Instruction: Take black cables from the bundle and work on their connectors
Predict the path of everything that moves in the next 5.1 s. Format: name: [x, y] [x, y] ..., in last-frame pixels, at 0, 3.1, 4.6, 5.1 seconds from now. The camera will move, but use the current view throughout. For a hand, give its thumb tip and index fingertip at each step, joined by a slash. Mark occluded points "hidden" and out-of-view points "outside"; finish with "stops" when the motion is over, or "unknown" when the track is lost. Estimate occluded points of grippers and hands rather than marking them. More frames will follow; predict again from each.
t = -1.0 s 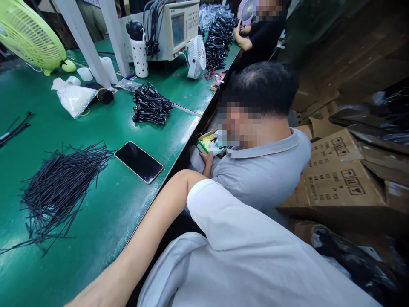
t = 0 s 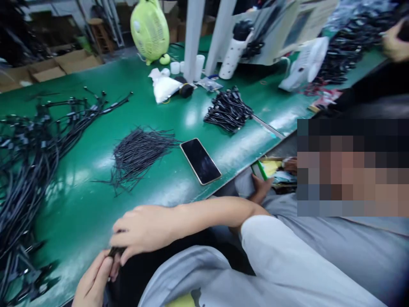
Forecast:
black cable with connectors: [115, 253] [80, 296] [94, 270] [117, 275]
right hand: [118, 257]/[119, 239] [92, 274]/[96, 269] [119, 250]/[107, 250] [131, 258]/[117, 251]

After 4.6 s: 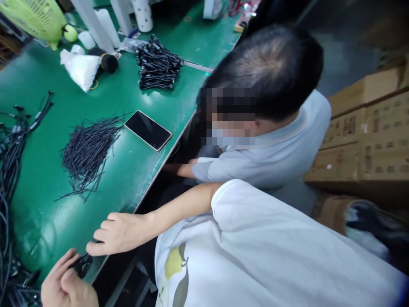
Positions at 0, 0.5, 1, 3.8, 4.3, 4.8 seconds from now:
black cable with connectors: [82, 264] [104, 257] [115, 233] hidden hidden hidden
right hand: [100, 240]/[93, 245] [112, 239]/[102, 242] [122, 235]/[121, 225] [102, 265]/[99, 272] unknown

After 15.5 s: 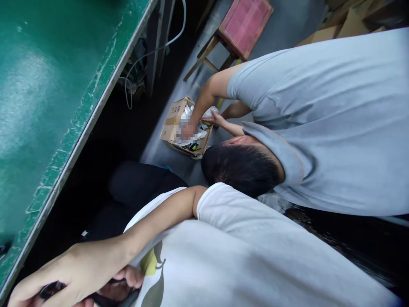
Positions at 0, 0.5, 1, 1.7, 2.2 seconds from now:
black cable with connectors: [52, 290] [46, 277] outside [106, 261] [110, 255]
left hand: [97, 296]/[114, 283] [102, 269]/[110, 270] [72, 298]/[86, 300] [111, 262]/[110, 254] [110, 255]/[112, 251]

